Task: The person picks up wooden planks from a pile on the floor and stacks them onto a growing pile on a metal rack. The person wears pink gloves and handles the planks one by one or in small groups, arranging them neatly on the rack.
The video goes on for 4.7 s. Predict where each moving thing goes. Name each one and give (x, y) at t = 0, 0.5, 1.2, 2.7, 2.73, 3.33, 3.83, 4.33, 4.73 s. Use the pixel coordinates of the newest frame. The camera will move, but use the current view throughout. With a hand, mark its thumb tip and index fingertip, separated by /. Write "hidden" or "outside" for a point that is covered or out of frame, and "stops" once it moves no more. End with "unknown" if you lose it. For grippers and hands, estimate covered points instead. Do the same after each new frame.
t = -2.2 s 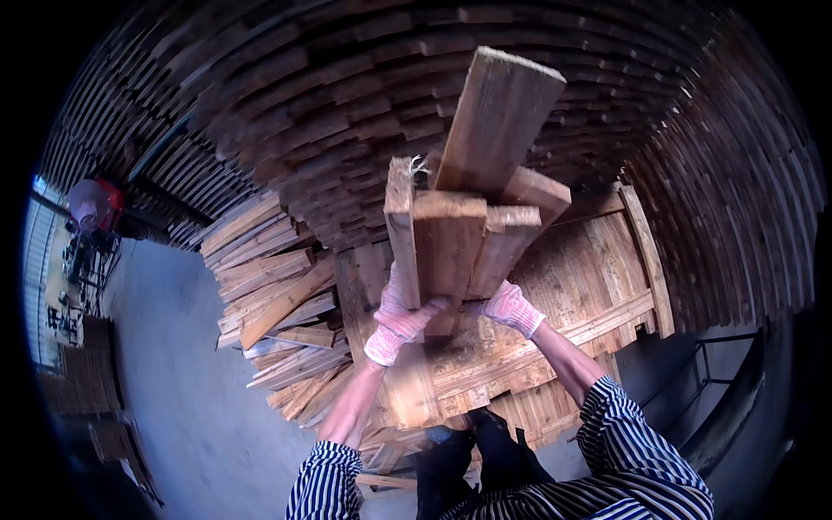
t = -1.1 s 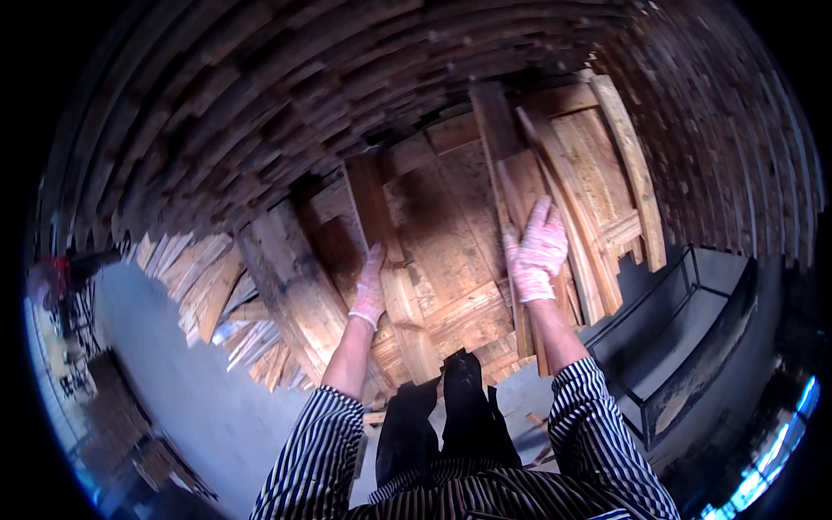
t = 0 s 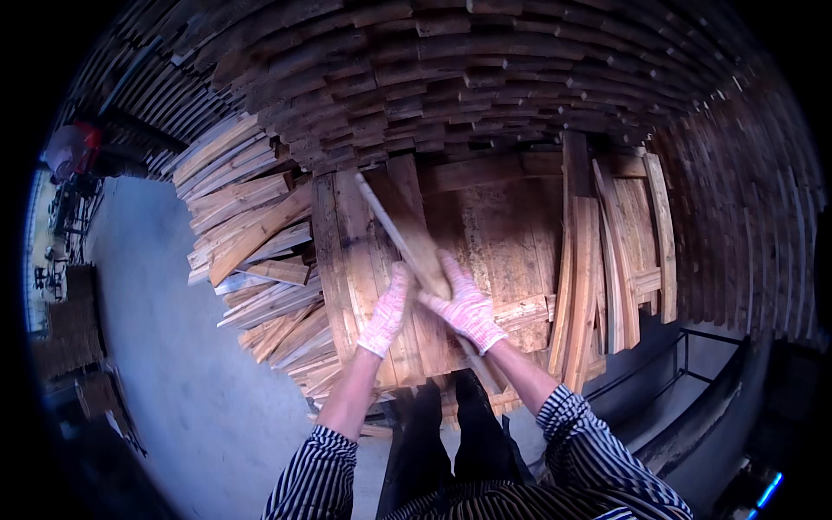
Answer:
reddish wooden plank: (425, 270) (441, 255) (441, 255) (441, 255) (441, 255) hidden hidden hidden hidden
long brown wooden plank: (572, 253) (572, 253) (572, 253) (437, 295) (431, 294) (433, 286) (436, 288) (453, 289) (438, 293)
tan wooden plank: (582, 286) (582, 286) (480, 264) stops
narrow wooden plank: (611, 266) (611, 266) (611, 266) (513, 242) (508, 240) (632, 493) hidden hidden hidden
pinkish wooden plank: (619, 251) (619, 251) (619, 251) (619, 251) (619, 251) (619, 251) (619, 251) (522, 239) (480, 253)
brown wooden plank: hidden hidden hidden (604, 251) (604, 251) (604, 251) (604, 251) (604, 251) (587, 238)
left hand: (390, 265)/(393, 260) (337, 269)/(321, 269) (352, 265)/(337, 265) (444, 263)/(449, 264) (440, 263)/(444, 263) (440, 248)/(451, 254) (450, 259)/(455, 261) (454, 266)/(457, 267) (442, 268)/(446, 267)
right hand: (416, 300)/(441, 250) (490, 266)/(518, 231) (476, 235)/(491, 213) (491, 245)/(511, 218) (491, 244)/(512, 217) (619, 501)/(622, 500) (600, 289)/(628, 264) (509, 251)/(526, 224) (572, 245)/(590, 223)

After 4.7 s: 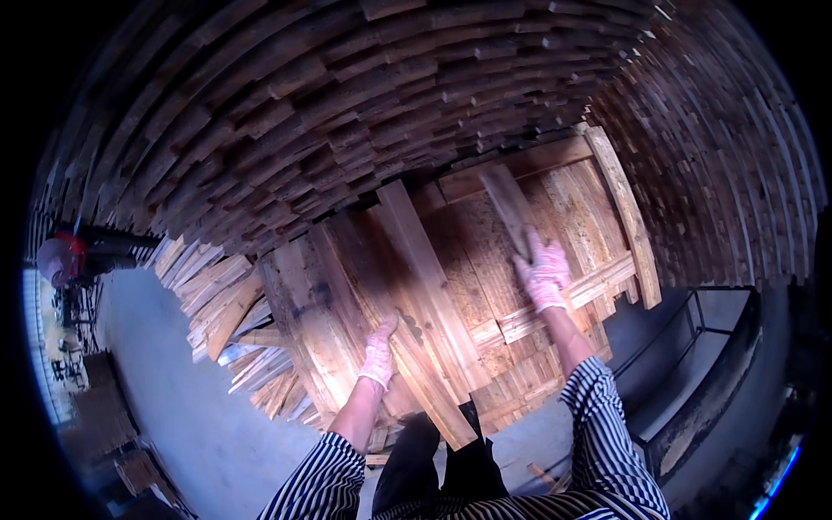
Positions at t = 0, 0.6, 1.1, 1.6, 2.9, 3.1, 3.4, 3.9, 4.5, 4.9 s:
long brown wooden plank: (400, 335) (405, 332) (400, 337) (460, 342) (346, 306) (335, 251) (355, 231) (349, 220) (332, 245) (332, 245)
brown wooden plank: (530, 247) (465, 272) (465, 272) hidden hidden hidden hidden hidden hidden hidden
light rough-edged plank: (630, 214) (639, 201) (492, 254) (485, 292) hidden hidden hidden hidden hidden hidden
short pale plank: hidden hidden hidden (257, 343) (257, 343) (257, 343) (257, 343) (257, 343) (250, 335) (241, 390)
left hand: (390, 316)/(397, 312) (386, 319)/(395, 317) (393, 317)/(400, 313) (444, 355)/(439, 338) (321, 342)/(317, 344) (323, 345)/(312, 351) (324, 346)/(313, 349) (350, 441)/(354, 440) (394, 457)/(402, 453) (350, 458)/(362, 437)
right hand: (515, 260)/(530, 230) (624, 225)/(642, 200) (482, 278)/(495, 250) (449, 377)/(453, 344) (372, 342)/(361, 299) (372, 268)/(346, 245) (389, 238)/(357, 223) (390, 225)/(357, 207) (291, 341)/(271, 315) (263, 400)/(271, 366)

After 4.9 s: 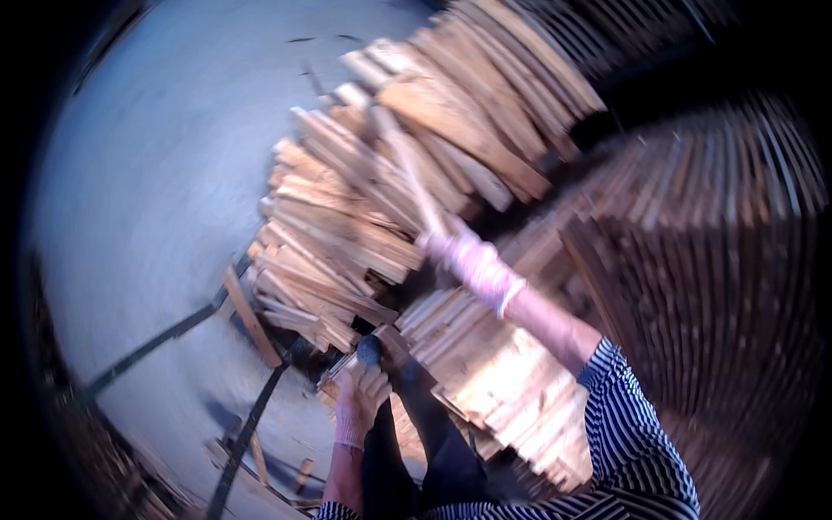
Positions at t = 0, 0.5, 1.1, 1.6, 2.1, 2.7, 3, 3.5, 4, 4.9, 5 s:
short pale plank: (419, 188) (492, 384) (496, 393) (490, 390) stops
left hand: (344, 370)/(368, 360) (503, 370)/(493, 336) (442, 381)/(457, 321) (438, 385)/(399, 340) (337, 415)/(327, 395) (303, 309)/(311, 311) (313, 330)/(311, 331) (305, 332)/(315, 328) stops
right hand: (426, 244)/(452, 225) (505, 447)/(534, 403) (507, 429)/(534, 392) (593, 318)/(608, 292) (511, 410)/(522, 382) (356, 353)/(369, 336) (347, 329)/(356, 306) (326, 328)/(341, 303) (321, 326)/(330, 302) (315, 319)/(319, 297) (314, 319)/(318, 295)

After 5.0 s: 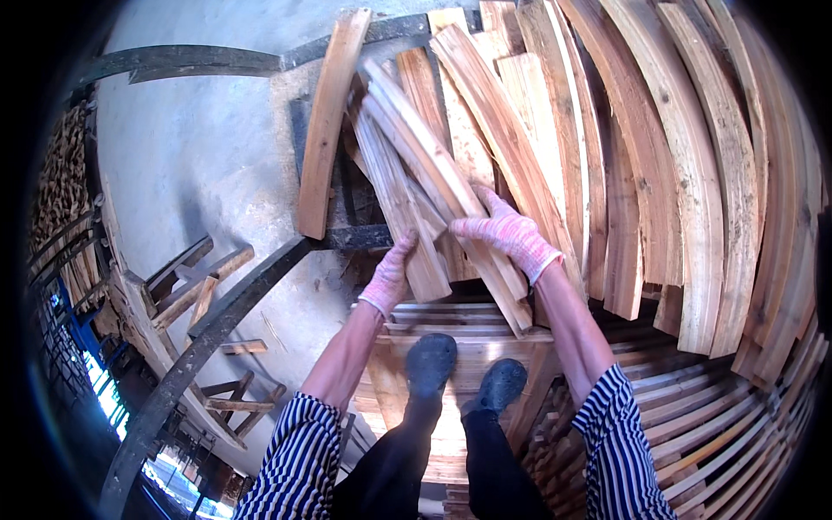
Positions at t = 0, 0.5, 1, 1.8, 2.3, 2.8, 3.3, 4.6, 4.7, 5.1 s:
bundle of wooden planks: (422, 188) (434, 197) (433, 221) outside hidden hidden hidden outside outside outside
left hand: (410, 228)/(430, 230) (433, 232)/(452, 230) (435, 264)/(457, 251) outside unknown
right hand: (450, 231)/(480, 190) (447, 237)/(478, 198) (453, 271)/(489, 239) outside unknown

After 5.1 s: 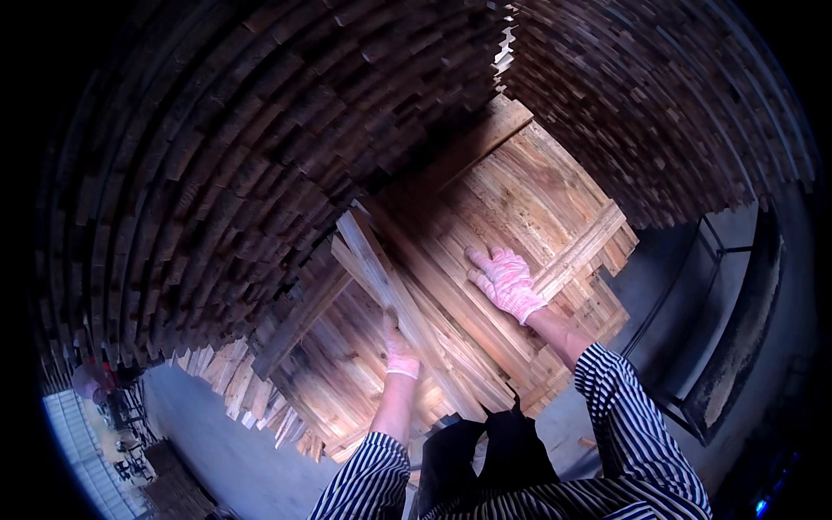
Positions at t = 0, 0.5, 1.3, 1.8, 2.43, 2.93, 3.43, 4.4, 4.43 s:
bundle of wooden planks: (426, 312) (417, 325) (416, 309) (467, 280) (488, 247) (507, 218) (506, 220) (505, 239) (505, 239)
left hand: (384, 313)/(402, 303) (358, 319)/(383, 302) (382, 302)/(395, 295) (438, 258)/(451, 256) (455, 238)/(480, 241) (475, 219)/(500, 225) (523, 276)/(477, 221) (475, 494)/(468, 498) (476, 497)/(471, 500)
right hand: (470, 276)/(472, 244) (414, 315)/(425, 289) (487, 240)/(491, 223) (505, 230)/(511, 186) (505, 256)/(501, 210) (509, 257)/(511, 214) (531, 195)/(528, 173) (434, 457)/(410, 444) (433, 458)/(408, 447)

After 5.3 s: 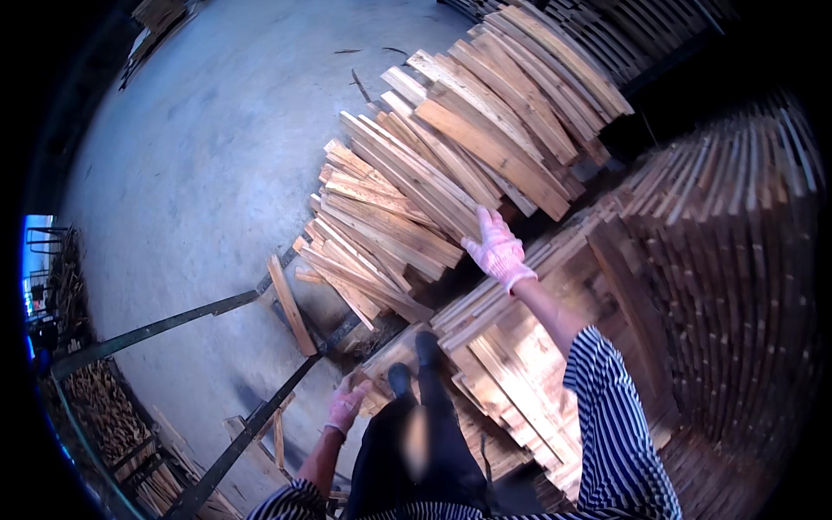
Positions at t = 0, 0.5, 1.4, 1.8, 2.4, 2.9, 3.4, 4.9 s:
small bundle of long planks: (416, 175) (402, 174) (436, 294) (619, 196) (697, 330) (576, 395) (614, 422) (613, 407)
slim tan plank: hidden hidden hidden (654, 197) (690, 365) (607, 403) (606, 437) (623, 411)
left hand: (370, 384)/(357, 372) (364, 416)/(357, 417) (322, 301)/(389, 276) (628, 290)/(650, 274) (656, 422)/(686, 355) (634, 407)/(618, 381) (631, 449)/(634, 403) (627, 441)/(615, 396)
right hand: (465, 243)/(483, 207) (427, 210)/(446, 182) (500, 363)/(479, 330) (620, 413)/(694, 284) (626, 408)/(669, 363) (585, 418)/(584, 416) (610, 472)/(620, 461) (617, 458)/(632, 428)

